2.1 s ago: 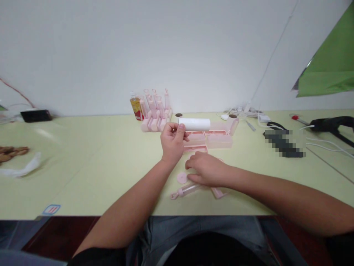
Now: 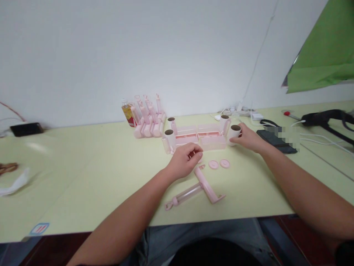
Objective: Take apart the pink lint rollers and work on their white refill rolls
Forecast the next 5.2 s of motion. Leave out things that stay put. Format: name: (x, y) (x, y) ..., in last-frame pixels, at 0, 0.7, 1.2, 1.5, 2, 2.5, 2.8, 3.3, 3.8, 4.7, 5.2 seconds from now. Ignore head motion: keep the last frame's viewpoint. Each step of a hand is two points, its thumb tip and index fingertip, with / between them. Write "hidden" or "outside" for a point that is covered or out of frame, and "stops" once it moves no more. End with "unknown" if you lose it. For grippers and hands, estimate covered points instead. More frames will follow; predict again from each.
pink lint roller frame: (207, 185) (210, 188) (213, 170) (215, 158) (219, 160) (217, 157) (219, 155) (217, 150) stops
clear pink handle tube: (189, 194) (189, 196) (194, 180) (198, 165) hidden hidden hidden (190, 142) stops
pink heart-loop handle cap: (171, 204) (172, 207) (181, 189) hidden hidden hidden hidden hidden hidden hidden hidden
left hand: (202, 155)/(203, 156) (206, 169)/(199, 173) (199, 149)/(196, 154) (203, 151)/(199, 150) (213, 164)/(208, 160) (213, 161)/(209, 160) (212, 159)/(208, 161) (191, 140)/(192, 148) (190, 141)/(192, 148) (192, 142)/(194, 150) (193, 144)/(195, 150)
right hand: (231, 139)/(235, 130) (214, 156)/(215, 157) (205, 164)/(197, 167) (209, 159)/(204, 159) (213, 161)/(207, 165) (213, 159)/(207, 162) (214, 155)/(208, 158) (217, 150)/(215, 150) (216, 150)/(215, 149) (215, 166)/(216, 169) (214, 161)/(215, 163)

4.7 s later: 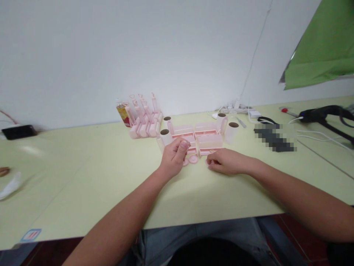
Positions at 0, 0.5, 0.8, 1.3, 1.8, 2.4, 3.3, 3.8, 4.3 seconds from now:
clear pink handle tube: (185, 143) (186, 143) (188, 145) (191, 146) (196, 155) (202, 166) (201, 168) (200, 165) (200, 165)
pink heart-loop handle cap: hidden hidden hidden (209, 152) (208, 158) (211, 161) stops
left hand: (186, 142)/(189, 150) (187, 144)/(190, 151) (188, 146)/(189, 142) (189, 142)/(182, 143) (207, 165)/(203, 161) (211, 169)/(204, 167) (211, 172)/(205, 170) (212, 171)/(210, 168) (211, 171)/(209, 168)
right hand: (212, 166)/(213, 169) (210, 161)/(211, 163) (204, 165)/(201, 161) (208, 154)/(212, 165) (206, 157)/(217, 169) (206, 164)/(221, 172) (207, 167)/(223, 171) stops

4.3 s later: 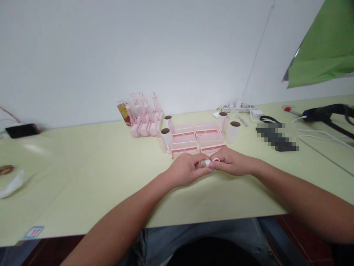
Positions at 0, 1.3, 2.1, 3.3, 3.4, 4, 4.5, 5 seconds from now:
pink heart-loop handle cap: (211, 162) (208, 162) (209, 157) (208, 157) (207, 157) (207, 155) (207, 157) (208, 162)
left hand: (212, 170)/(210, 168) (209, 172)/(206, 165) (203, 163)/(202, 162) (207, 164)/(198, 164) (206, 164)/(197, 164) (206, 161)/(199, 162) (208, 165)/(204, 160) (208, 171)/(201, 167)
right hand: (209, 167)/(221, 170) (207, 167)/(211, 168) (209, 162)/(210, 163) (205, 159)/(213, 167) (205, 158)/(213, 167) (204, 154)/(212, 164) (204, 157)/(212, 167) (206, 165)/(213, 169)

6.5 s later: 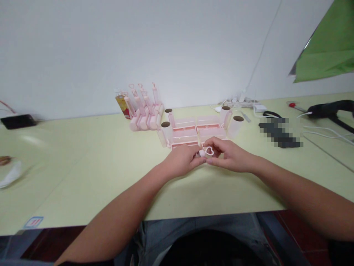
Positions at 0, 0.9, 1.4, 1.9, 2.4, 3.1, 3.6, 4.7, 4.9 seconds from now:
left hand: (208, 160)/(204, 156) (210, 163)/(204, 159) (210, 165)/(202, 163) (210, 162)/(202, 158) (213, 164)/(205, 161) (210, 164)/(203, 159) (208, 162)/(198, 159) (211, 169)/(197, 162) (211, 168)/(197, 161)
right hand: (207, 160)/(205, 153) (213, 156)/(207, 158) (208, 159)/(211, 161) (208, 156)/(207, 152) (208, 156)/(203, 155) (211, 158)/(201, 155) (207, 157)/(215, 164) (204, 157)/(214, 171) (203, 155)/(213, 169)

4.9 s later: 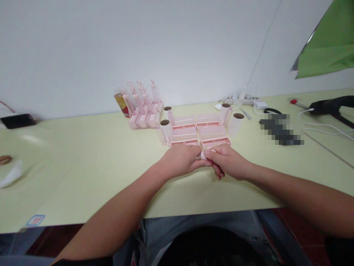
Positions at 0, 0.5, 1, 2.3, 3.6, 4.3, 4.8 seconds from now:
left hand: (211, 166)/(196, 159) (209, 167)/(197, 162) (207, 162)/(196, 162) (203, 162)/(194, 162) stops
right hand: (203, 153)/(212, 167) (204, 160)/(210, 166) (204, 156)/(214, 166) (203, 155)/(211, 166) (202, 151)/(210, 163) (201, 152)/(209, 164) (203, 149)/(208, 160)

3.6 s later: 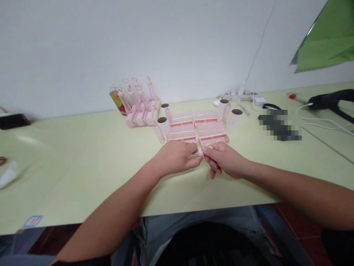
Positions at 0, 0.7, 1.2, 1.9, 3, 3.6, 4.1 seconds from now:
pink heart-loop handle cap: (204, 151) (205, 149) (204, 149) (204, 148) (210, 152) (210, 157) (210, 157)
left hand: (202, 159)/(191, 157) (200, 158)/(190, 156) (201, 157)/(191, 155) (200, 157)/(191, 155) (205, 155)/(204, 150) (205, 158)/(202, 158) (207, 154)/(203, 156)
right hand: (199, 149)/(208, 161) (199, 150)/(207, 161) (201, 146)/(206, 158) (199, 147)/(206, 159) (206, 145)/(219, 161) (204, 150)/(221, 163) (206, 150)/(220, 164)

